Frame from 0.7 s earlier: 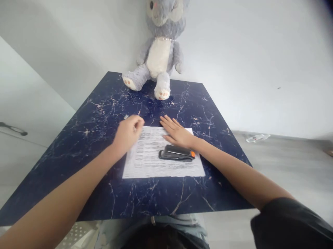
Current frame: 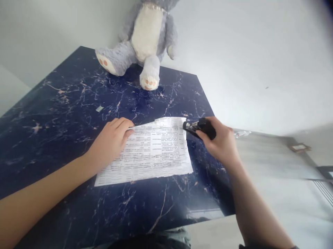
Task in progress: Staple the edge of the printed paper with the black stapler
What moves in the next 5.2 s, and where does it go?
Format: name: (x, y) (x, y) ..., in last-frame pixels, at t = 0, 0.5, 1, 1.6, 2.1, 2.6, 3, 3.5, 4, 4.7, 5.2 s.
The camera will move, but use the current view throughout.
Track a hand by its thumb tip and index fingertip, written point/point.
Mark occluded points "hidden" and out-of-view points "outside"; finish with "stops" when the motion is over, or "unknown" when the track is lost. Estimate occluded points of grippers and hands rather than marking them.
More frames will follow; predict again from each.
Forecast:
black stapler: (200, 129) (189, 145) (179, 147) (174, 149) (194, 128) (151, 140) (147, 150) (149, 143) (158, 133) (153, 145) (153, 145)
printed paper: (147, 152) (138, 156) (136, 155) stops
left hand: (132, 131)/(135, 131) (132, 133)/(134, 127) (149, 161)/(157, 142) (149, 160)/(156, 141) (148, 157)/(151, 138) (128, 129)/(138, 126) (115, 116)/(130, 122) (116, 115)/(126, 119) (129, 127)/(131, 125) (128, 135)/(131, 134) (110, 114)/(114, 122)
right hand: (197, 131)/(198, 123) (185, 146)/(180, 140) (175, 149)/(167, 138) (171, 149)/(163, 142) (190, 131)/(190, 118) (150, 146)/(143, 128) (157, 162)/(143, 142) (154, 146)/(136, 134) (159, 141)/(152, 126) (165, 138)/(159, 135) (166, 125)/(165, 122)

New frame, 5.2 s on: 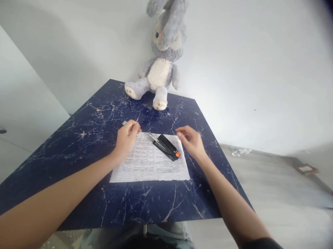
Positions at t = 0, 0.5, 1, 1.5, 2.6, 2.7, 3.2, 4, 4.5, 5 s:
black stapler: (167, 147) (165, 145) (163, 155) (161, 152) (161, 157) (161, 157) (161, 157) (161, 151) (169, 144) (159, 148)
left hand: (139, 124)/(141, 130) (150, 133)/(158, 130) (161, 156)/(167, 145) (144, 128)/(144, 135) (124, 127)/(130, 126) (119, 126)/(127, 124) (101, 107)/(108, 104) (153, 138)/(154, 138) (156, 140)/(156, 137) (153, 139)/(155, 138)
right hand: (176, 134)/(175, 132) (164, 149)/(165, 141) (164, 163)/(164, 150) (163, 156)/(159, 148) (160, 139)/(161, 127) (152, 137)/(152, 125) (114, 136)/(109, 126) (168, 162)/(166, 154) (180, 157)/(171, 152) (174, 165)/(170, 152)

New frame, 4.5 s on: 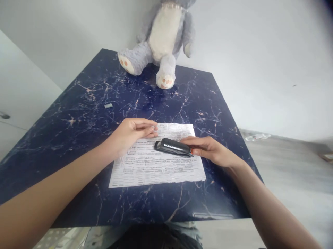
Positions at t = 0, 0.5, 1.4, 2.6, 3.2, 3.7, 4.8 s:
black stapler: (174, 148) (157, 151) (166, 145) (169, 129) (169, 128) (168, 129) (158, 146)
left hand: (158, 130)/(158, 126) (154, 128)/(156, 126) (152, 147)/(146, 141) (155, 131)/(157, 130) (154, 143)/(161, 143) (154, 144)/(160, 144) (157, 143)/(158, 141)
right hand: (190, 152)/(178, 145) (181, 161)/(175, 144) (178, 155)/(177, 145) (180, 151)/(176, 144) (179, 151)/(177, 144) (180, 151)/(177, 143) (173, 154)/(173, 147)

